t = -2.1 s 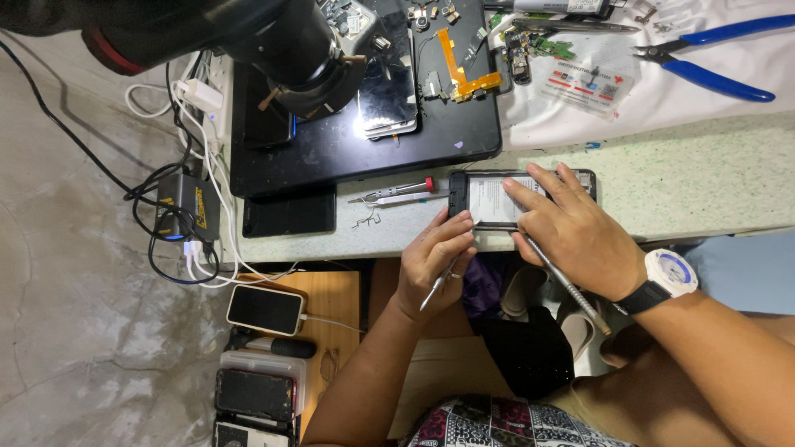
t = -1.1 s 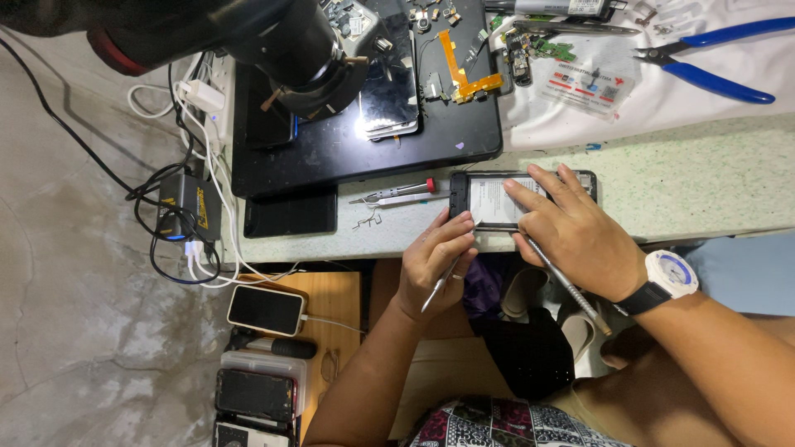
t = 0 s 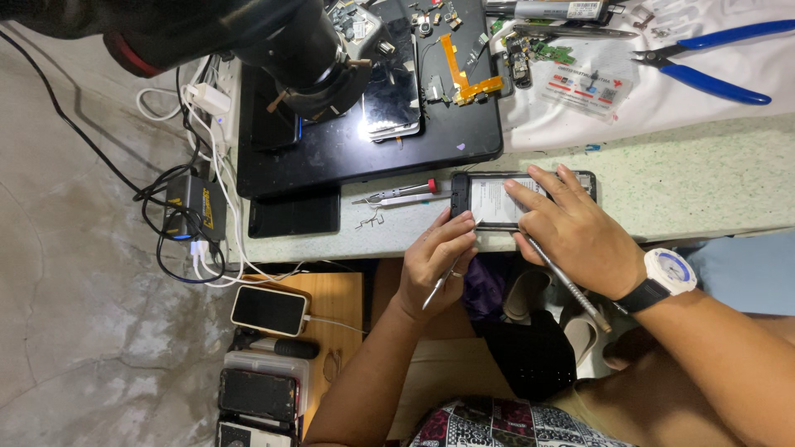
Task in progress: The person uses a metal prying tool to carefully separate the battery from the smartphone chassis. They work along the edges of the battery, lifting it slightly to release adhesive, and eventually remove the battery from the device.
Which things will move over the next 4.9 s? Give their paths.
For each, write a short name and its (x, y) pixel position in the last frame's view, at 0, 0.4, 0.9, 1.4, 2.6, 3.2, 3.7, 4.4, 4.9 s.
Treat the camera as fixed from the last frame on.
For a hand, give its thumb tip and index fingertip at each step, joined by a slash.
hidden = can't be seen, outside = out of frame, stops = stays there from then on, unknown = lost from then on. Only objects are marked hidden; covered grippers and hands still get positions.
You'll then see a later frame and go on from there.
thin flat metal pry tool: (448, 268) (458, 287) (470, 282) (505, 252) (515, 265) (523, 285) (521, 290) (512, 294) (507, 290)
left hand: (477, 244)/(474, 237) (487, 260)/(478, 254) (489, 261)/(489, 251) (501, 242)/(503, 239) (512, 255)/(515, 244) (515, 259)/(516, 253) (525, 261)/(518, 257) (527, 269)/(513, 268) (526, 259)/(507, 274)

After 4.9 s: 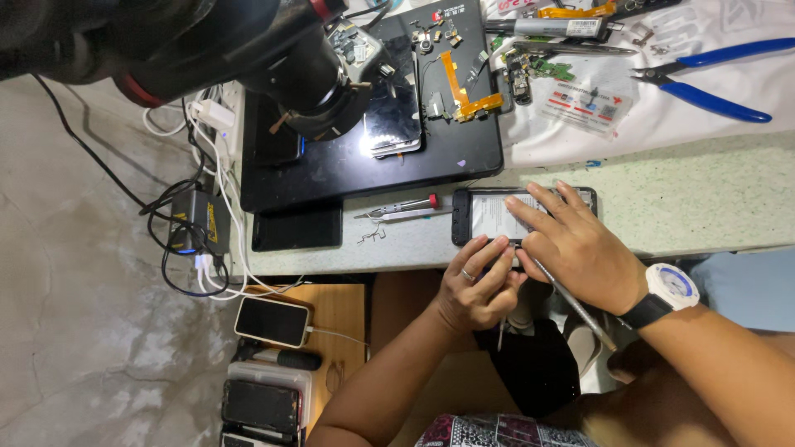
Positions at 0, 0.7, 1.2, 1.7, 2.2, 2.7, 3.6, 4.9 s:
thin flat metal pry tool: (506, 302) (496, 307) (504, 313) (462, 297) (468, 304) (485, 276) (514, 290) (514, 307)
left hand: (524, 271)/(505, 286) (511, 275)/(508, 269) (518, 282)/(515, 276) (490, 272)/(483, 268) (485, 277)/(488, 271) (499, 262)/(495, 261) (516, 266)/(515, 260) (527, 280)/(515, 274)

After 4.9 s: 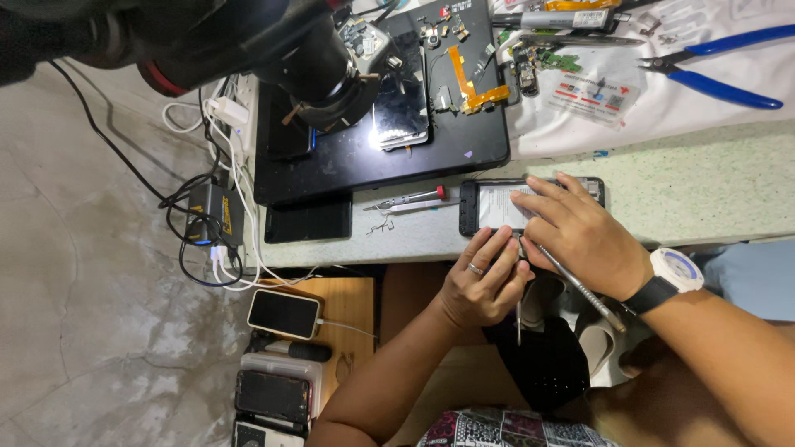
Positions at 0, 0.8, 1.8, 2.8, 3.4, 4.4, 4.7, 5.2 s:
thin flat metal pry tool: (518, 296) (501, 297) (463, 286) (462, 287) (457, 285) (487, 256) (492, 245) (509, 273)
left hand: (531, 269)/(519, 263) (523, 266)/(514, 253) (483, 264)/(482, 255) (489, 267)/(483, 259) (483, 263)/(479, 256) (505, 250)/(495, 246) (503, 245)/(501, 239) (503, 256)/(504, 253)

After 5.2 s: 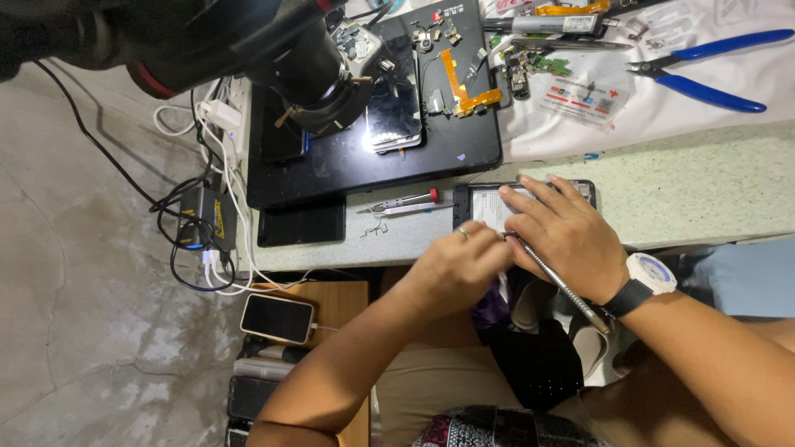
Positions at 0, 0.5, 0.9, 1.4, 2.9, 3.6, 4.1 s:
thin flat metal pry tool: (502, 276) (491, 301) (484, 273) (489, 296) (495, 299) (485, 287) (469, 287)
knurled silver craft knife: (563, 287) (562, 287) (560, 287) (561, 287) (554, 299) stops
right hand: (512, 240)/(514, 225) (512, 239)/(515, 225) (512, 239)/(515, 226) (513, 239)/(516, 227) (511, 255)/(525, 248) (508, 248)/(522, 234) (509, 248)/(522, 236)

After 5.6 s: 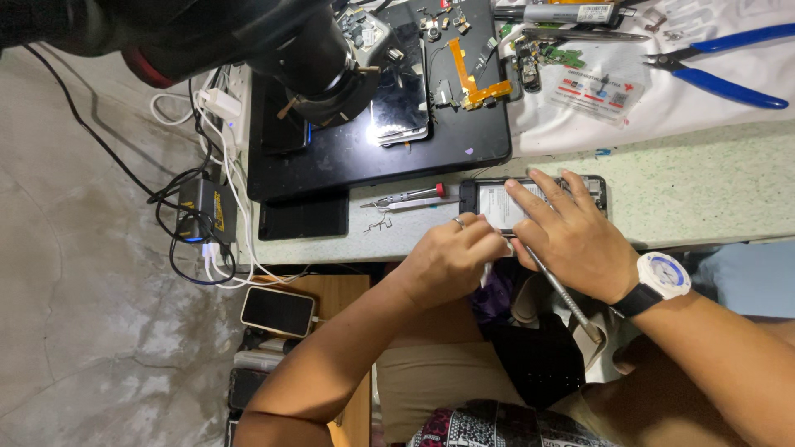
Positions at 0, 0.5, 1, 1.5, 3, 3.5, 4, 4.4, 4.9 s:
thin flat metal pry tool: (488, 263) (491, 299) (496, 297) (490, 293) (439, 260) (465, 255) (482, 259) (488, 300) (486, 296)
knurled silver craft knife: (562, 293) (564, 292) (562, 292) (556, 290) (542, 292) (544, 292) stops
left hand: (487, 252)/(496, 251) (503, 265)/(495, 267) (505, 267)/(498, 271) (507, 261)/(495, 259) (479, 253)/(471, 245) (488, 250)/(482, 242) (488, 248)/(486, 245) (500, 262)/(488, 262) (496, 267)/(486, 270)

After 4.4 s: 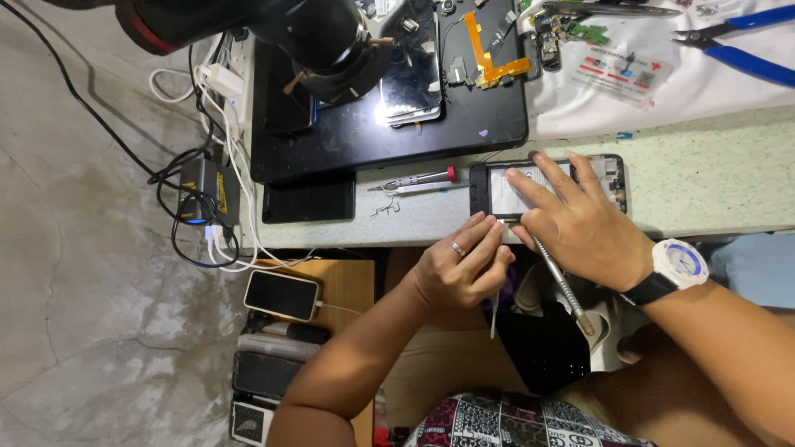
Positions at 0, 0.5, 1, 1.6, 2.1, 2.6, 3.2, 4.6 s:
thin flat metal pry tool: (497, 288) (495, 284) (475, 278) (509, 269) (499, 282) (501, 278) (485, 274) (482, 281)
left hand: (510, 250)/(498, 249) (506, 254)/(495, 257) (498, 253)/(495, 241) (512, 240)/(509, 233) (511, 250)/(507, 252) (513, 251)/(508, 251) (494, 246)/(495, 237) (495, 261)/(496, 247)

